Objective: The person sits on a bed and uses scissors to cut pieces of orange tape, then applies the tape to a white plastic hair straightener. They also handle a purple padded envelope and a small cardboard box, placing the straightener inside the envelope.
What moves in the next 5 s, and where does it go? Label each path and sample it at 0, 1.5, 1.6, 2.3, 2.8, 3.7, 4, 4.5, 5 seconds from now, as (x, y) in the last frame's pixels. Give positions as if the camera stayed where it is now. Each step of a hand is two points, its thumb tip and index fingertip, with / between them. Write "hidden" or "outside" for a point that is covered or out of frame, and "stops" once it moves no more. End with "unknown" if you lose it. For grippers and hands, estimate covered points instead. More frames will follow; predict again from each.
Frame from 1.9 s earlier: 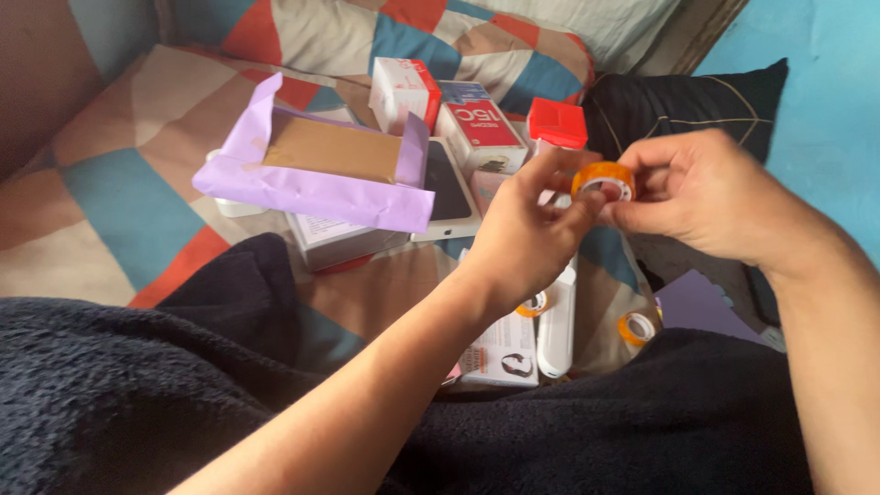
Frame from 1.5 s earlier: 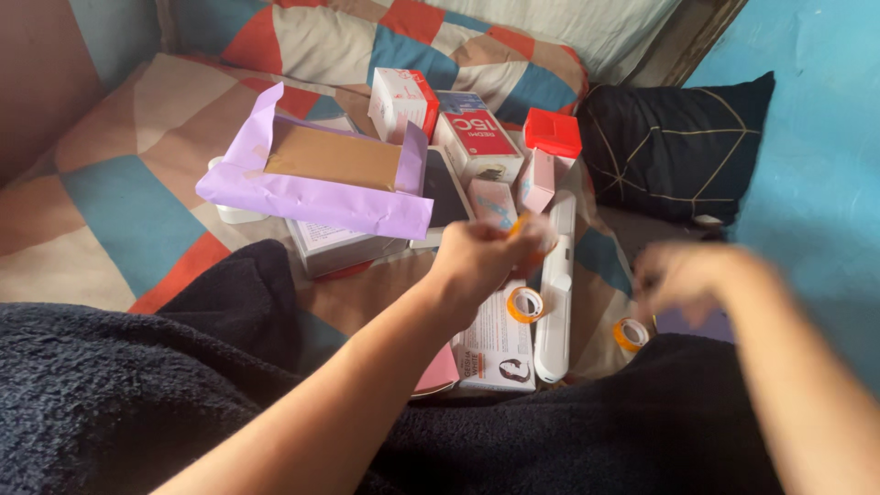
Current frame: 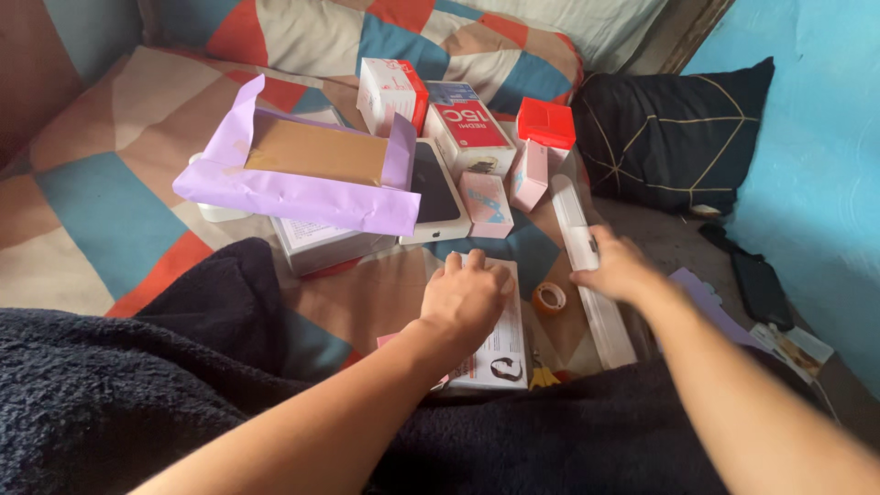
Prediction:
orange tape roll: (550, 297) (481, 197) (504, 177) (497, 183) (509, 190) (483, 180) (492, 156) (480, 200) (470, 237)
white plastic hair straightener: (588, 272) (565, 312) stops
left hand: (501, 295)/(503, 282) (448, 173)/(474, 197) (458, 151)/(478, 168) (473, 157)/(491, 156) (523, 203)/(523, 174) (453, 176)/(470, 164) (459, 152)/(475, 145) (456, 181)/(470, 167) (449, 221)/(465, 220)
right hand: (573, 279)/(591, 229) (524, 180)/(496, 202) (534, 153)/(503, 185) (552, 143)/(530, 203) (551, 141)/(549, 195) (548, 154)/(515, 196) (560, 134)/(527, 188) (524, 186)/(509, 196) (508, 229)/(495, 237)

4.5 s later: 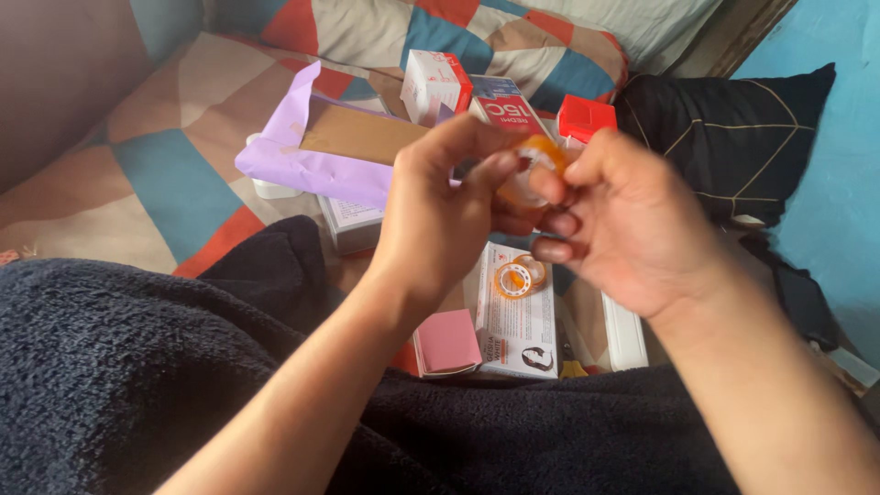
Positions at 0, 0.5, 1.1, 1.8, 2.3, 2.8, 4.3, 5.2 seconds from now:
orange tape roll: (535, 172) (517, 210) (502, 227) (498, 212) (526, 186) (519, 222) (513, 212) (578, 198)
left hand: (504, 159)/(518, 146) (491, 199)/(506, 199) (486, 195)/(492, 214) (462, 173)/(494, 201) (477, 155)/(529, 193) (488, 184)/(498, 206) (476, 185)/(519, 216) (508, 183)/(550, 186)
right hand: (572, 166)/(556, 174) (550, 210)/(536, 217) (510, 239)/(488, 236) (545, 203)/(509, 217) (570, 169)/(537, 192) (545, 207)/(491, 212) (551, 198)/(525, 234) (642, 195)/(600, 225)

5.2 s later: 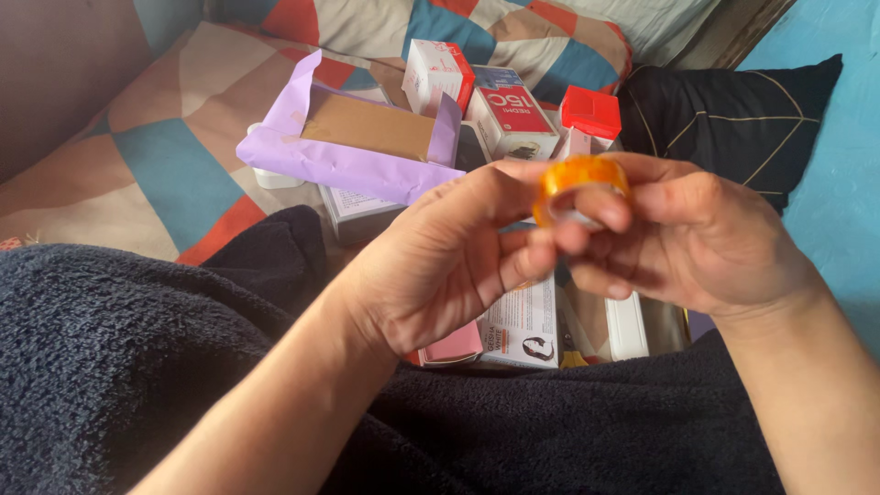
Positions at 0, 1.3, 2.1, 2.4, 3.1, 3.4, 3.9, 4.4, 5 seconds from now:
orange tape roll: (583, 193) (543, 221) (491, 191) (498, 187) (491, 193) (488, 201) (508, 192) (517, 193) (531, 194)
left hand: (511, 176)/(554, 180) (519, 216)/(522, 224) (486, 196)/(471, 191) (500, 192)/(475, 185) (489, 204)/(476, 189) (478, 209)/(468, 193) (479, 192)/(483, 180) (487, 183)/(482, 192) (470, 162)/(492, 191)
right hand: (649, 190)/(605, 220) (581, 204)/(574, 231) (541, 188)/(532, 160) (520, 184)/(508, 171) (510, 187)/(501, 180) (496, 192)/(495, 200) (530, 183)/(511, 162) (511, 200)/(535, 181) (535, 201)/(570, 199)

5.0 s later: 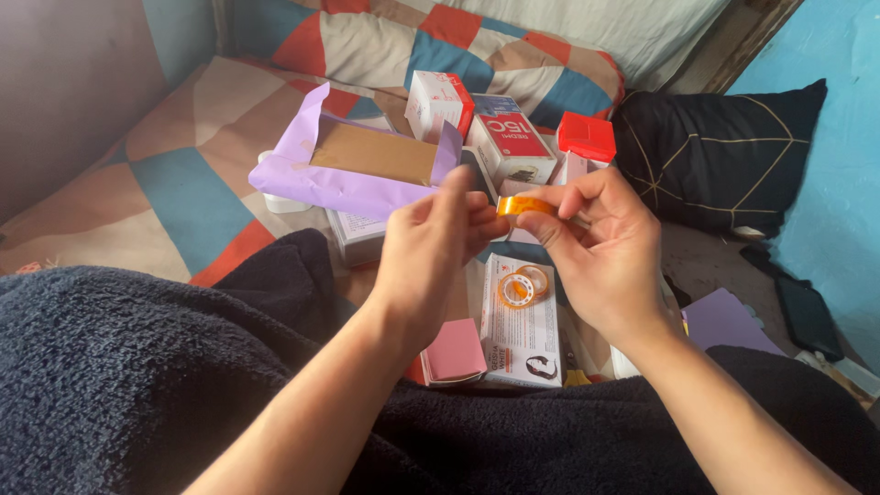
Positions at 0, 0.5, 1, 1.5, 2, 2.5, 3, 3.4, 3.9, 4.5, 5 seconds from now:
orange tape roll: (525, 209) (509, 246) (533, 245) (520, 254) (505, 270) (479, 255) (477, 265) (509, 231) (517, 195) (519, 201) (518, 239)
white plastic hair straightener: (623, 363) (623, 363) (623, 363) (623, 363) (623, 363) (662, 232) (538, 150) (575, 143) stops
yellow-handled scissors: (577, 375) (577, 375) (577, 375) (577, 375) (577, 375) (577, 375) (577, 375) (577, 375) (572, 314) (563, 221) (521, 246)
left hand: (467, 181)/(489, 207) (478, 236)/(482, 251) (471, 239)/(459, 219) (503, 239)/(510, 233) (519, 217)/(526, 216) (493, 193)/(499, 190) (493, 208)/(502, 203) (513, 177)/(519, 177) (523, 187)/(534, 132) (532, 162)/(535, 150) (509, 212)/(495, 164)
right hand: (529, 216)/(562, 213) (517, 251)/(531, 247) (551, 237)/(547, 220) (535, 258)/(532, 226) (541, 272)/(518, 260) (637, 230)/(654, 231) (554, 174)/(552, 139) (565, 227)/(561, 199) (563, 379)/(577, 372) (557, 224)/(573, 184) (500, 257)/(535, 235)

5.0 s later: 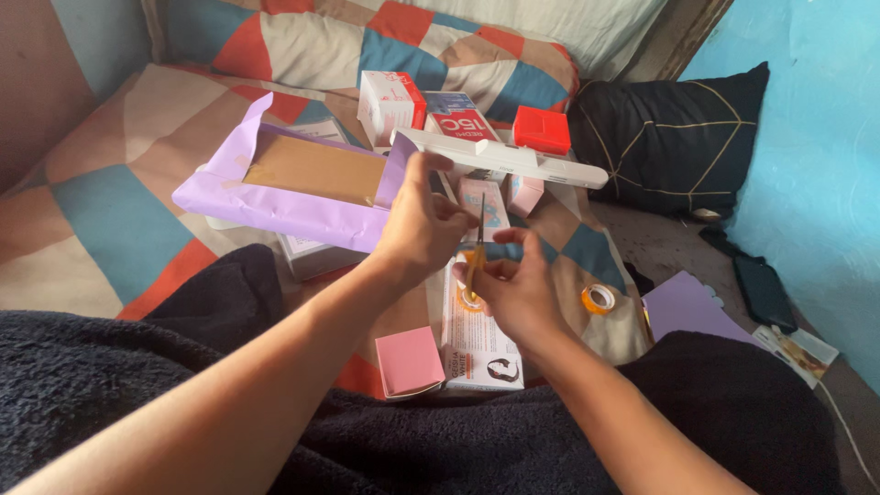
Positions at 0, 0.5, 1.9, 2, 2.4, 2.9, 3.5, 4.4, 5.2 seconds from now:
orange tape roll: (476, 249) (478, 285) (482, 296) (481, 296) (482, 297) (487, 304) (508, 199) (514, 214) (504, 261)
yellow-handled scissors: (476, 258) (504, 284) (550, 277) (547, 278) (545, 279) (544, 288) (553, 337) stops
left hand: (465, 222)/(448, 174) (473, 246)/(499, 216) (503, 284)/(522, 148) (503, 286)/(524, 150) (505, 290)/(520, 155) (514, 294)/(515, 153) (496, 156)/(471, 101) (487, 188)/(444, 162) (487, 232)/(468, 203)
right hand: (459, 269)/(495, 243) (492, 273)/(508, 267) (551, 297)/(522, 249) (545, 296)/(519, 250) (543, 300)/(523, 257) (551, 302)/(533, 260) (554, 277)/(547, 265) (545, 153)/(495, 180) (515, 140)/(514, 144)

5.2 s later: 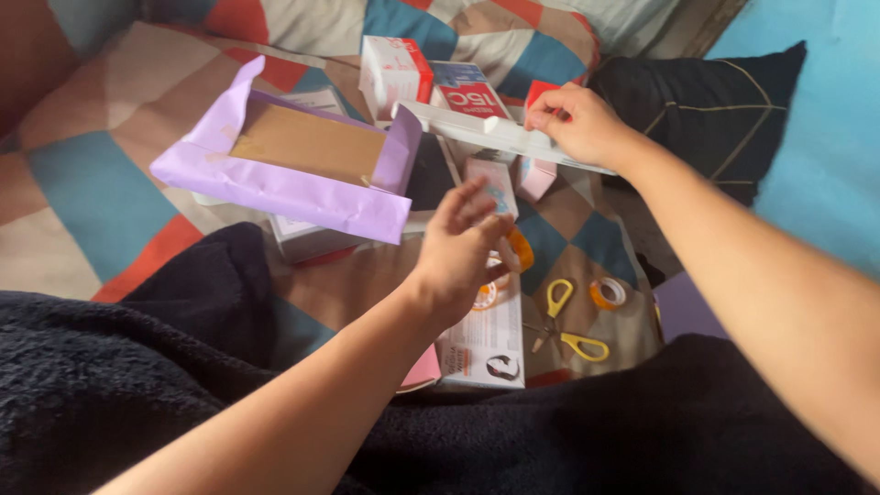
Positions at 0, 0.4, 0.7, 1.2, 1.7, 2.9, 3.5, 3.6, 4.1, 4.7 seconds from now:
orange tape roll: (516, 250) (495, 188) (511, 180) (519, 164) (516, 182) (512, 170) (519, 231) (523, 243) (552, 192) (614, 147)
left hand: (499, 218)/(480, 186) (492, 168)/(500, 169) (506, 147)/(503, 152) (510, 139)/(507, 144) (511, 155)/(508, 159) (504, 151)/(494, 151) (504, 200)/(486, 197) (509, 214)/(489, 208) (546, 211)/(510, 145) (594, 126)/(596, 113)
right hand: (534, 118)/(533, 123) (514, 124)/(509, 132) (506, 138)/(507, 134) (502, 128)/(504, 123) (502, 119)/(507, 123) (497, 127)/(500, 108) (511, 126)/(506, 130) (545, 107)/(538, 103) (585, 188)/(574, 149) (633, 139)/(598, 125)

